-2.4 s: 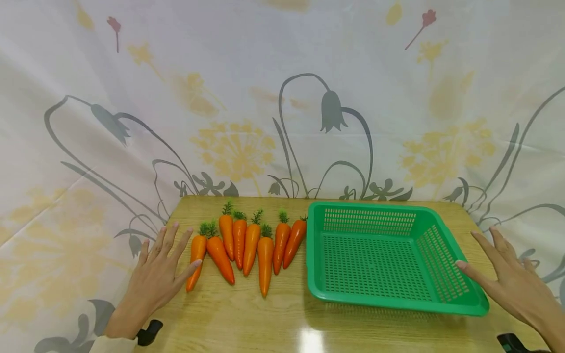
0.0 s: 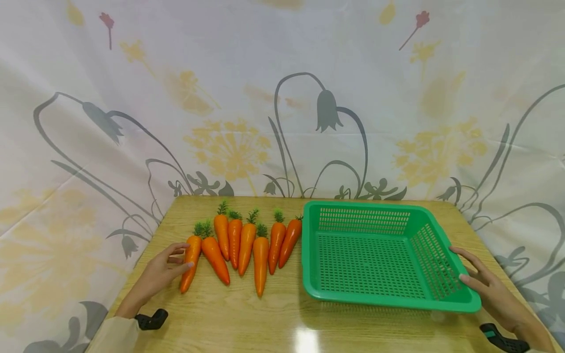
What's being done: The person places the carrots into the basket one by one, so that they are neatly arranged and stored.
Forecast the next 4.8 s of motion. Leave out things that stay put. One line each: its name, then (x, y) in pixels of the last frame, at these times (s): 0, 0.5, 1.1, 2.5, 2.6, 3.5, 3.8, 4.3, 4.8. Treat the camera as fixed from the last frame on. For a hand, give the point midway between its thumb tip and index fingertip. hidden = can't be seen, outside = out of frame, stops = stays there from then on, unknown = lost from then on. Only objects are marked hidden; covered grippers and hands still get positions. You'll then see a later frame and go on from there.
orange toy carrot: (191, 260) (191, 260) (192, 260) (189, 263) (188, 262) (201, 251) (209, 248) (220, 246) (233, 247)
left hand: (197, 254) (196, 252) (197, 248) (202, 245) (201, 243) (209, 232) (216, 228) (226, 227) (240, 227)

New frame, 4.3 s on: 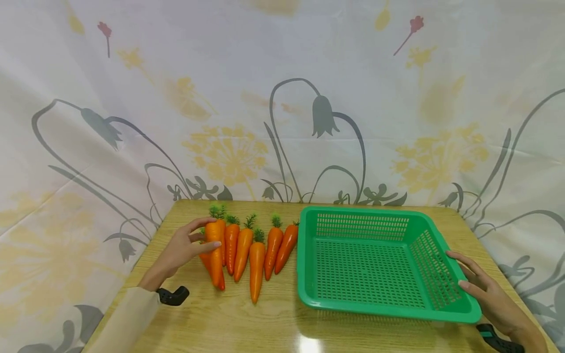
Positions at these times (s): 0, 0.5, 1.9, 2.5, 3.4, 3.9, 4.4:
orange toy carrot: (215, 251) (228, 252) (270, 246) (300, 245) (343, 249) (370, 254) (396, 263)
left hand: (222, 231) (235, 232) (279, 227) (309, 222) (352, 230) (378, 234) (404, 244)

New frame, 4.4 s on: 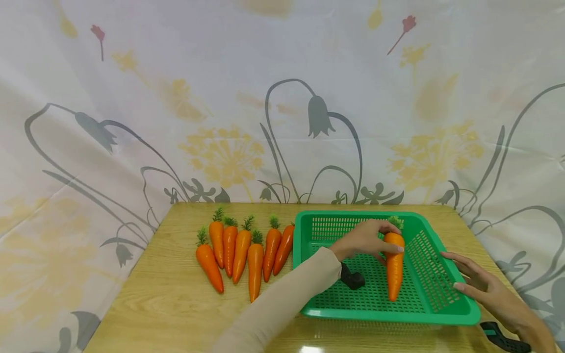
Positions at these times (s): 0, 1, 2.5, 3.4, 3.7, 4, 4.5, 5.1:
orange toy carrot: (395, 263) (409, 279) stops
left hand: (402, 243) (415, 261) (336, 218) (252, 228) (232, 233) (217, 234) (211, 242) (214, 249)

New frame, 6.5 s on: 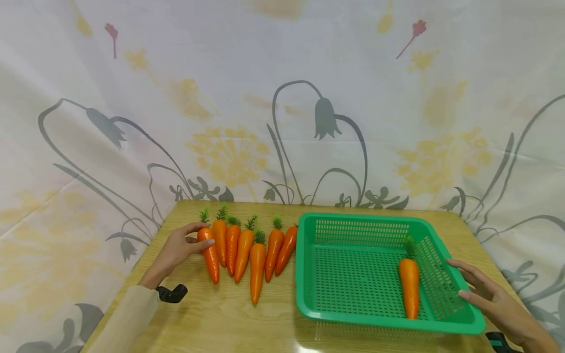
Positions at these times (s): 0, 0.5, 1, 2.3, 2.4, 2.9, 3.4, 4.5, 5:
orange toy carrot: (210, 252) (221, 248) (240, 243) (290, 239) (295, 239) (320, 244) (335, 248) (371, 251) (382, 259)
left hand: (216, 232) (226, 229) (247, 222) (297, 218) (302, 218) (327, 221) (344, 225) (378, 231) (391, 240)

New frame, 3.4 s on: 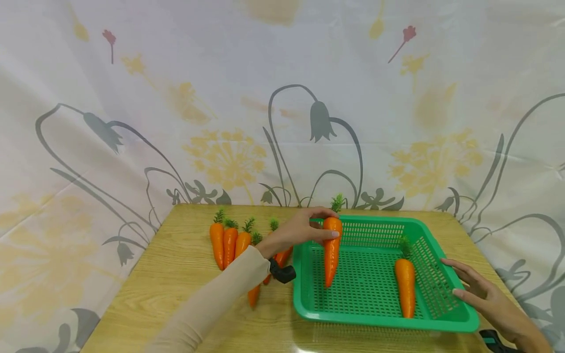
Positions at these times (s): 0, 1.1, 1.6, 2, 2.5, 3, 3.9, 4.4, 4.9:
orange toy carrot: (331, 249) (367, 251) (378, 260) (383, 266) (385, 273) (389, 281) stops
left hand: (341, 226) (373, 231) (386, 241) (391, 249) (392, 256) (389, 260) (373, 235) (339, 226) (301, 221)

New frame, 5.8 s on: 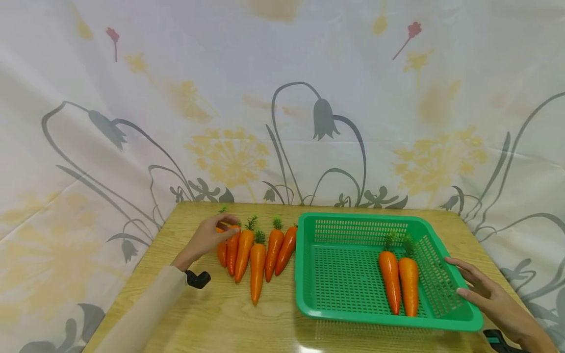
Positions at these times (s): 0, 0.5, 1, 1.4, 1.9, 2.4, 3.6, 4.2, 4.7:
orange toy carrot: (222, 246) (222, 246) (222, 246) (221, 242) (218, 244) (213, 242) (228, 234) (243, 235) (259, 235)
left hand: (242, 226) (227, 225) (227, 225) (229, 224) (227, 227) (222, 224) (236, 215) (251, 213) (265, 215)

